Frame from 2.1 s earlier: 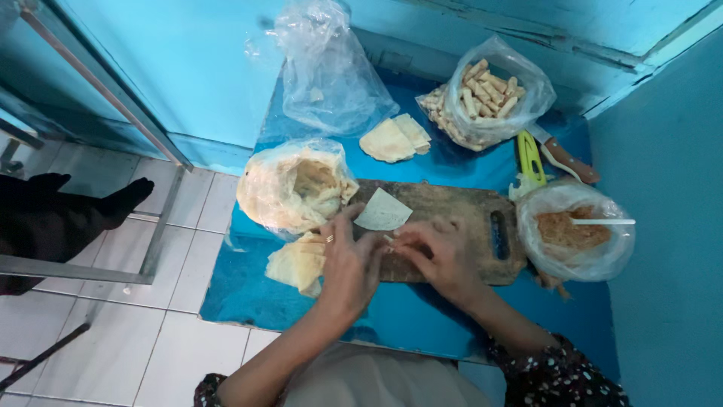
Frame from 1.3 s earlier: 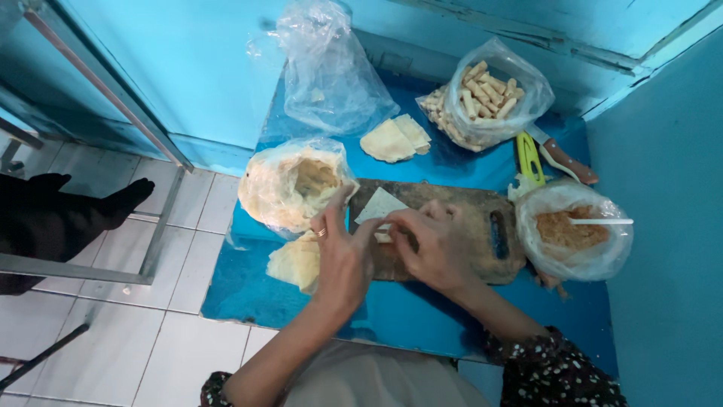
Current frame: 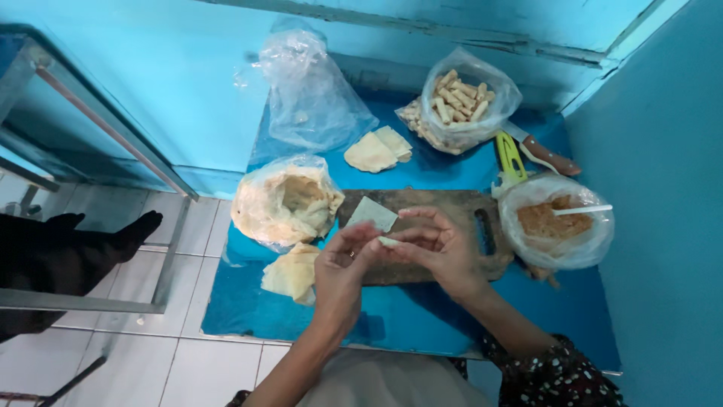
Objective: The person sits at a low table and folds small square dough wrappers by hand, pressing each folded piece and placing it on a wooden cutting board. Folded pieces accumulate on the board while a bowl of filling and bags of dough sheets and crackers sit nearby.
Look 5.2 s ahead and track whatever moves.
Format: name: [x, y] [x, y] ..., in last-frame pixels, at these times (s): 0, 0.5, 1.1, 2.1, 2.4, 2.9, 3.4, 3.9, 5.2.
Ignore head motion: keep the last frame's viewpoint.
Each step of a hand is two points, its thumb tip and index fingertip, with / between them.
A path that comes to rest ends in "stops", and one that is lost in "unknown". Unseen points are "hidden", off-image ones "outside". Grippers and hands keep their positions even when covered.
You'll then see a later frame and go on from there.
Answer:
small rolled dough wrapper: [387, 242] [387, 246] [384, 246] [391, 270] [401, 267] [398, 267] [396, 256] hidden hidden
pale square dough wrapper: [372, 215] [372, 215] [372, 215] [372, 215] [372, 215] [372, 215] [372, 215] [372, 217] [379, 243]
left hand: [374, 246]/[372, 229] [379, 253]/[379, 240] [389, 254]/[379, 227] [396, 282]/[394, 255] [388, 274]/[390, 265] [391, 274]/[391, 263] [384, 261]/[388, 252] [367, 259]/[366, 236] [350, 257]/[355, 226]
right hand: [404, 247]/[404, 215] [413, 240]/[402, 217] [407, 257]/[404, 218] [403, 265]/[398, 220] [418, 255]/[407, 219] [409, 269]/[412, 230] [400, 264]/[407, 210] [491, 85]/[521, 38] [540, 214]/[555, 185]

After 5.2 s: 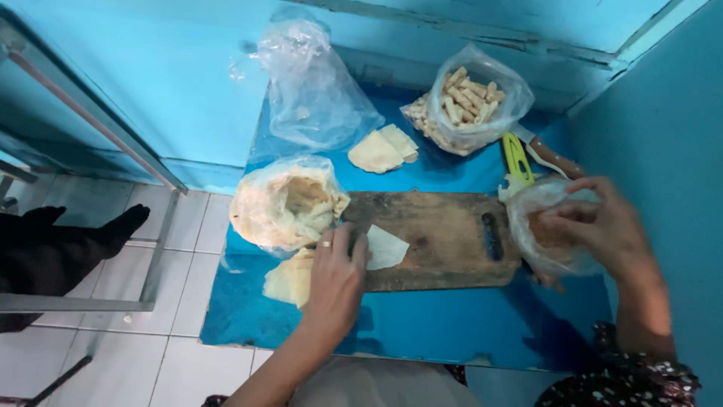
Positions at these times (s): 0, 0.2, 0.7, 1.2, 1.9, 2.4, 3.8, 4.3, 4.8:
left hand: [356, 263]/[362, 231] [370, 264]/[363, 257] [358, 271]/[354, 264] [359, 271]/[355, 264] [365, 266]/[366, 261] [362, 263]/[359, 250] [374, 263]/[377, 252] [375, 269]/[381, 255] [373, 273]/[382, 255]
right hand: [548, 220]/[564, 190] [503, 223]/[513, 188] [380, 268]/[375, 250] [408, 263]/[390, 237] [550, 226]/[564, 196] [482, 232]/[489, 219] [400, 250]/[400, 215] stops

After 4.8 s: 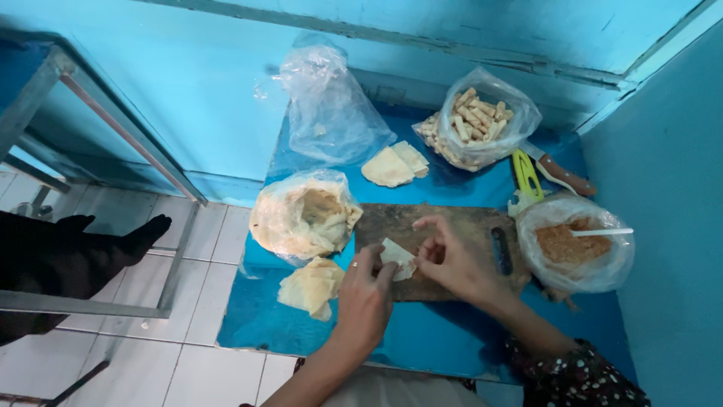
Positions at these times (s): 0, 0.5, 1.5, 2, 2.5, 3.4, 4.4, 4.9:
pale square dough wrapper: [398, 260] [396, 260] [389, 256] [387, 255] stops
left hand: [383, 283]/[392, 266] [384, 281]/[392, 266] [382, 267]/[382, 261] [382, 263]/[381, 254] [381, 260]/[377, 245] [384, 264]/[381, 255] [375, 257]/[377, 232] [316, 272]/[309, 249]
right hand: [415, 261]/[415, 227] [418, 263]/[417, 232] [405, 279]/[403, 257] [397, 261]/[401, 252] [399, 264]/[400, 255] [397, 261]/[399, 250] [387, 250]/[393, 240] [396, 229]/[391, 213]

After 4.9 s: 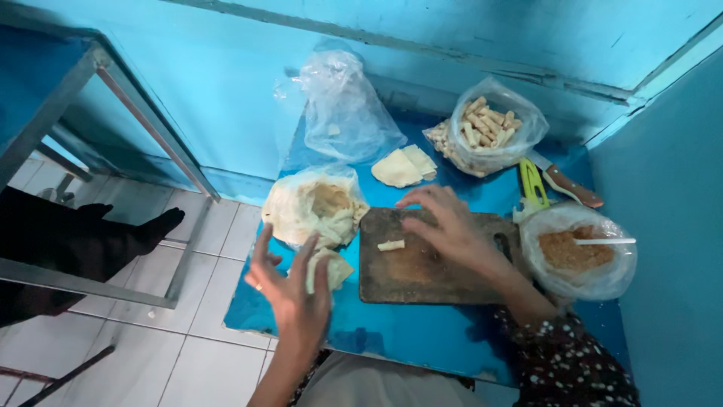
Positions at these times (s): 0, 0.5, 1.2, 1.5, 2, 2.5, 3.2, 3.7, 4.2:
pale square dough wrapper: [391, 245] [433, 178] hidden hidden hidden hidden hidden hidden hidden
thin pale dough wrapper: hidden hidden hidden hidden hidden [381, 264] [368, 273] [395, 259] [388, 284]
small stack of dough wrappers: [325, 270] [325, 270] [325, 270] [327, 271] [321, 259] [356, 268] [344, 270] [301, 273] [298, 282]
left hand: [322, 260]/[317, 238] [288, 281]/[281, 262] [306, 282]/[296, 271] [308, 277]/[302, 265] [318, 258]/[315, 238] [371, 242]/[375, 224] [339, 254]/[344, 241] [299, 266]/[299, 248] [366, 294]/[352, 264]
right hand: [401, 226]/[397, 210] [439, 188]/[439, 157] [404, 242]/[398, 225] [399, 268]/[390, 248] [365, 261]/[351, 222] [396, 245]/[381, 212] [389, 263]/[376, 240] [413, 248]/[410, 238] [404, 277]/[409, 270]

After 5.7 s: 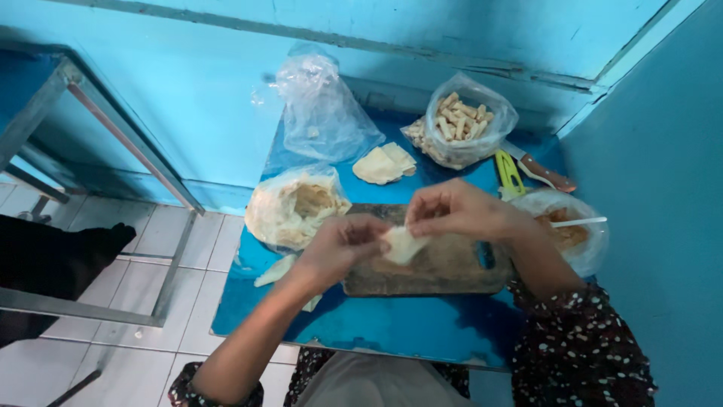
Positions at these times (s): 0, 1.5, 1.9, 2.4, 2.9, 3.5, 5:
thin pale dough wrapper: [403, 244] [376, 233] stops
thin pale dough wrapper: hidden [307, 268] [305, 271] [305, 254] [323, 260] [353, 241] [385, 249]
left hand: [388, 246]/[396, 231] [146, 291]/[105, 285] [258, 277]/[252, 267] [301, 255]/[293, 235] [289, 276]/[279, 253] [351, 248]/[349, 241] [375, 273]/[373, 251]
right hand: [415, 233]/[411, 231] [338, 282]/[325, 265] [327, 267]/[319, 258] [338, 244]/[331, 227] [343, 254]/[338, 248] [367, 258]/[362, 226] [406, 215]/[378, 197]

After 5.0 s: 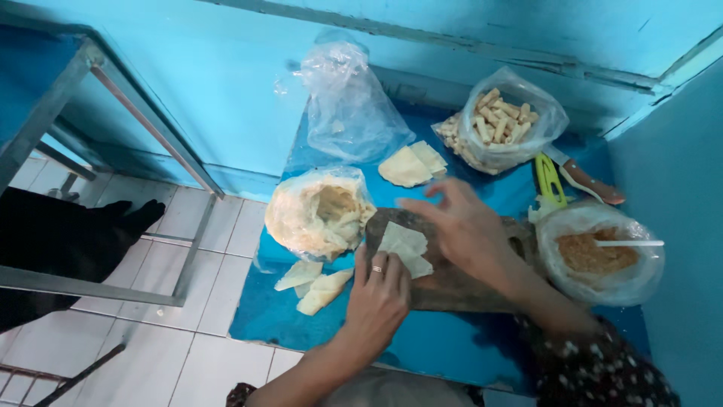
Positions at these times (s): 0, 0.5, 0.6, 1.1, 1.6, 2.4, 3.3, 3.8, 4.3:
left hand: [398, 285]/[397, 261] [393, 287]/[396, 262] [393, 286]/[398, 259] [393, 286]/[397, 258] [392, 285]/[397, 258] [389, 282]/[392, 270] [374, 275]/[365, 260] [364, 277]/[358, 267] [379, 275]/[368, 267]
right hand: [436, 227]/[406, 205] [353, 206]/[353, 204] [366, 196]/[349, 199] [423, 267]/[400, 243] [431, 239]/[407, 215] [457, 207]/[433, 179] [475, 207]/[471, 173] [562, 260]/[562, 228] [577, 244]/[595, 206]

